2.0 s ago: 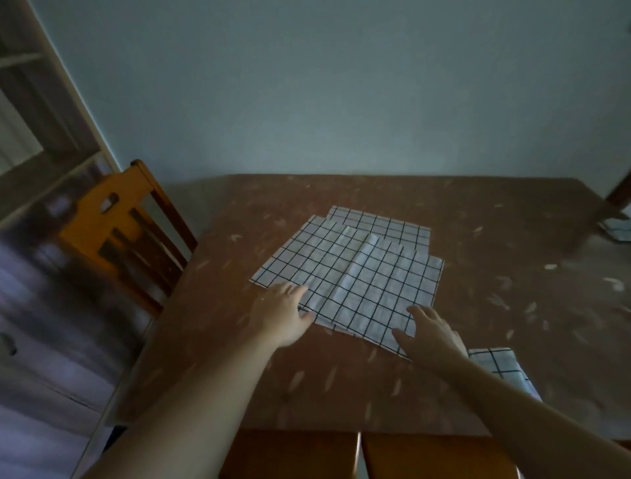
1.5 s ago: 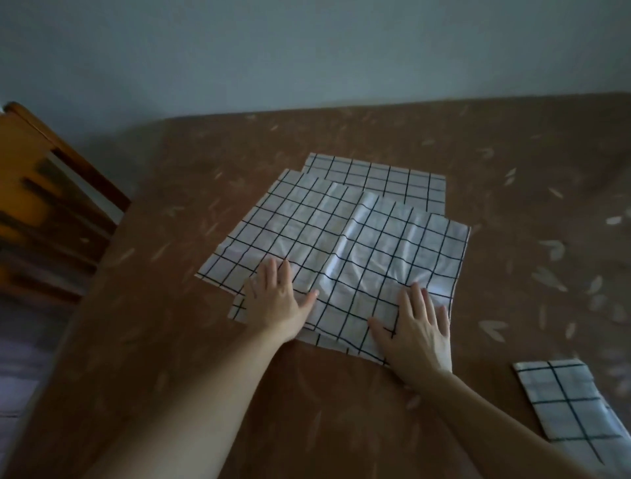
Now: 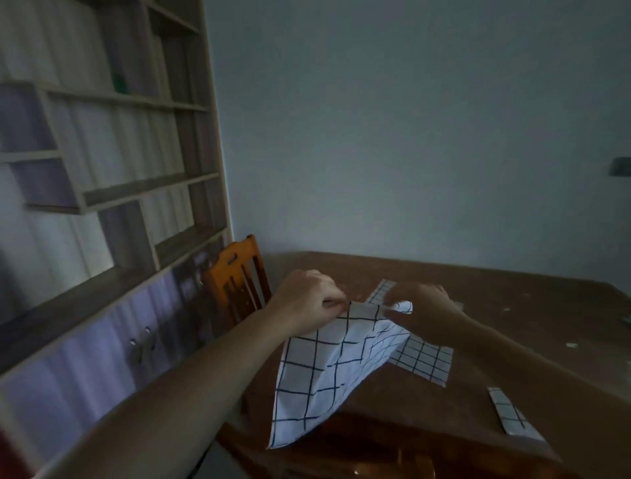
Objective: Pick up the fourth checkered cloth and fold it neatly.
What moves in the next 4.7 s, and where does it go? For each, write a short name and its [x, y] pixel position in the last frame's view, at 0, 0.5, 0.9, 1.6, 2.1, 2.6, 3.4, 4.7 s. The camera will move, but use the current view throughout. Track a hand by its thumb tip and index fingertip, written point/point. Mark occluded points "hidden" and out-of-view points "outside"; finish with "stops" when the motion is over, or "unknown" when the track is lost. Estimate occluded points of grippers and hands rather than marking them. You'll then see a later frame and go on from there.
white checkered cloth: [330, 360] [462, 436] outside outside outside outside outside outside
left hand: [346, 299]/[337, 310] [465, 339]/[454, 338] outside outside/[627, 413] [601, 454]/[606, 454] outside/[594, 465] outside outside
right hand: [380, 308]/[377, 302] [552, 359]/[551, 364] outside outside outside outside outside outside

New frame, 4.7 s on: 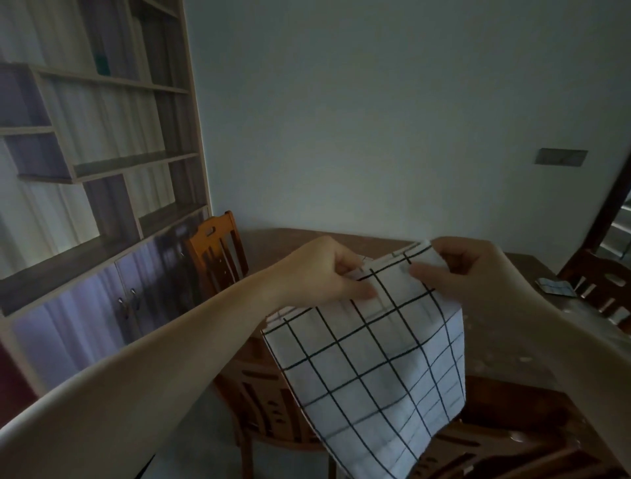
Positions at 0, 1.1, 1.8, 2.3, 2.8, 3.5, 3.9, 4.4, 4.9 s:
white checkered cloth: [380, 356] [384, 321] [403, 339] [384, 361] [388, 361] [392, 333] [396, 364] [384, 345] [391, 337]
left hand: [379, 291]/[386, 285] [328, 231]/[331, 230] [357, 271]/[364, 272] [350, 301]/[341, 292] [336, 292]/[315, 266] [335, 295]/[337, 282] [417, 325]/[410, 315] [382, 290]/[387, 293] [382, 288]/[384, 252]
right hand: [408, 267]/[413, 275] [479, 233]/[462, 247] [495, 226]/[485, 256] [450, 324]/[437, 321] [456, 303]/[459, 277] [463, 300]/[461, 298] [418, 289]/[418, 290] [437, 330]/[434, 306] [443, 313]/[448, 313]

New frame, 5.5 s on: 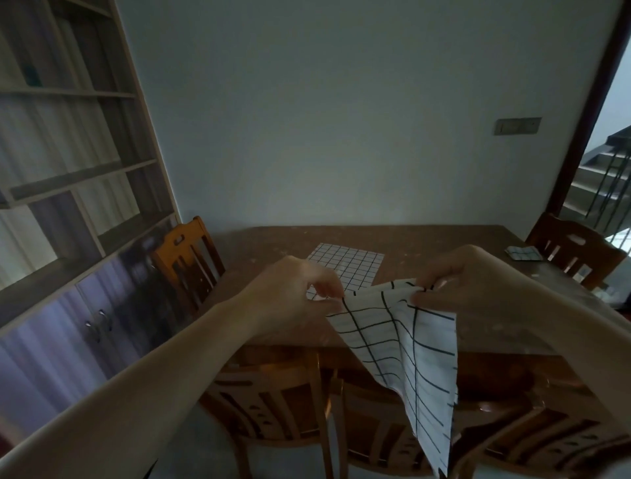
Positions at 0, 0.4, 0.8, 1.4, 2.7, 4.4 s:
white checkered cloth: [409, 351] [398, 347] [405, 345] [414, 335] [376, 355] [367, 304]
left hand: [343, 302]/[345, 292] [337, 299]/[338, 297] [340, 293]/[338, 293] [344, 274]/[337, 271] [362, 259]/[364, 259] [317, 286]/[327, 293]
right hand: [409, 297]/[411, 295] [427, 299]/[423, 298] [437, 289]/[437, 284] [449, 263]/[453, 253] [375, 270]/[395, 291] [389, 307]/[376, 309]

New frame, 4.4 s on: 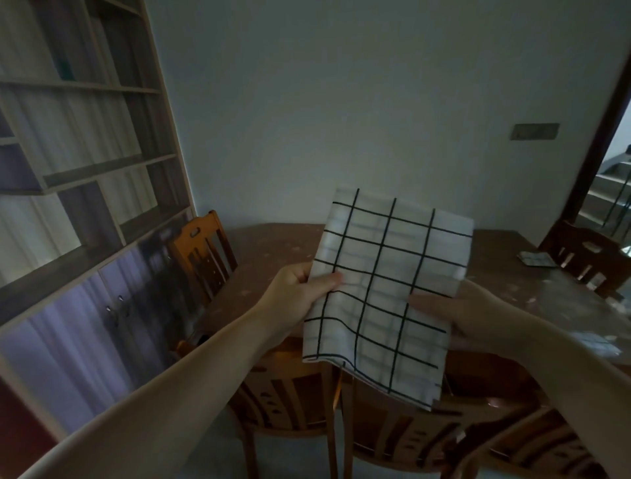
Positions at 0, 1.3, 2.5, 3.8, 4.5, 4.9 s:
white checkered cloth: [386, 291] [369, 331] [375, 346] [393, 285] [397, 303] [389, 288]
left hand: [340, 273]/[348, 280] [376, 283]/[373, 290] [373, 275]/[373, 267] [350, 232]/[366, 249] [354, 271]/[362, 272] [361, 263]/[380, 290]
right hand: [408, 294]/[395, 296] [390, 293]/[380, 257] [401, 268]/[400, 268] [408, 258]/[452, 290] [448, 288]/[424, 281] [439, 270]/[414, 284]

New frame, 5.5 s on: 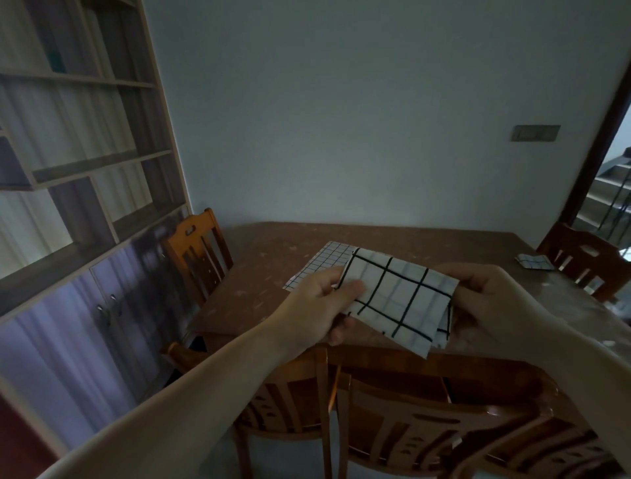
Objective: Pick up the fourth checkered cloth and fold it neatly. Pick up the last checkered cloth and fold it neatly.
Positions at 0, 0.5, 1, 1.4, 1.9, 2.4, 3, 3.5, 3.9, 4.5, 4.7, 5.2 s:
white checkered cloth: [399, 299] [394, 290] [394, 337] [391, 337] [385, 389] [320, 352] [323, 299] [290, 296] [281, 318] stops
white checkered cloth: [323, 263] [323, 263] [323, 263] [323, 263] [323, 263] [323, 263] [323, 263] [323, 263] [323, 263] [323, 263] [340, 278] [339, 284]
left hand: [362, 282]/[370, 290] [370, 284]/[370, 318] [383, 279]/[389, 284] [389, 285]/[384, 302] [369, 395]/[365, 389] [321, 368]/[317, 377] [306, 309]/[311, 312] [281, 303]/[275, 299] [272, 317]/[270, 310] [311, 274]/[318, 270] [320, 274]/[327, 269] [325, 276]/[324, 269]
right hand: [433, 284]/[409, 283] [444, 262]/[409, 277] [410, 289]/[404, 302] [394, 285]/[391, 305] [383, 318]/[385, 344] [327, 375]/[319, 376] [328, 310]/[326, 311] [301, 302]/[300, 297] [291, 320]/[291, 317] [348, 280]/[347, 281] [346, 282]/[356, 273] [354, 281]/[356, 280]

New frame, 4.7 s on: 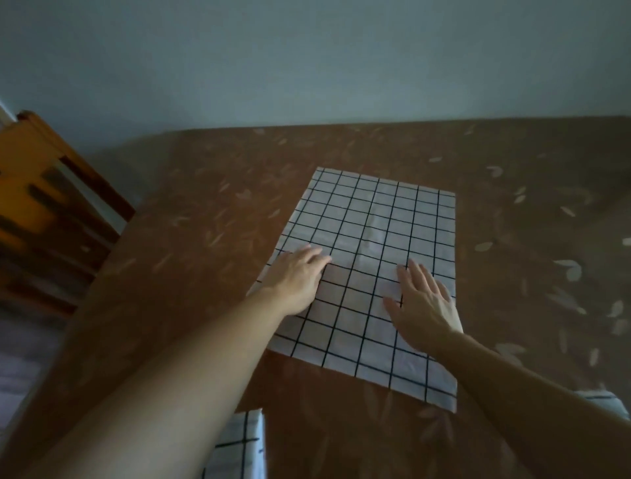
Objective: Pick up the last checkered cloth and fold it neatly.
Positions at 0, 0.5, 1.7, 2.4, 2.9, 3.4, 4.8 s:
white checkered cloth: [365, 277] [365, 294] hidden hidden hidden hidden hidden
left hand: [316, 270]/[329, 252] [329, 275]/[323, 252] unknown
right hand: [385, 293]/[401, 261] [403, 288]/[405, 281] unknown

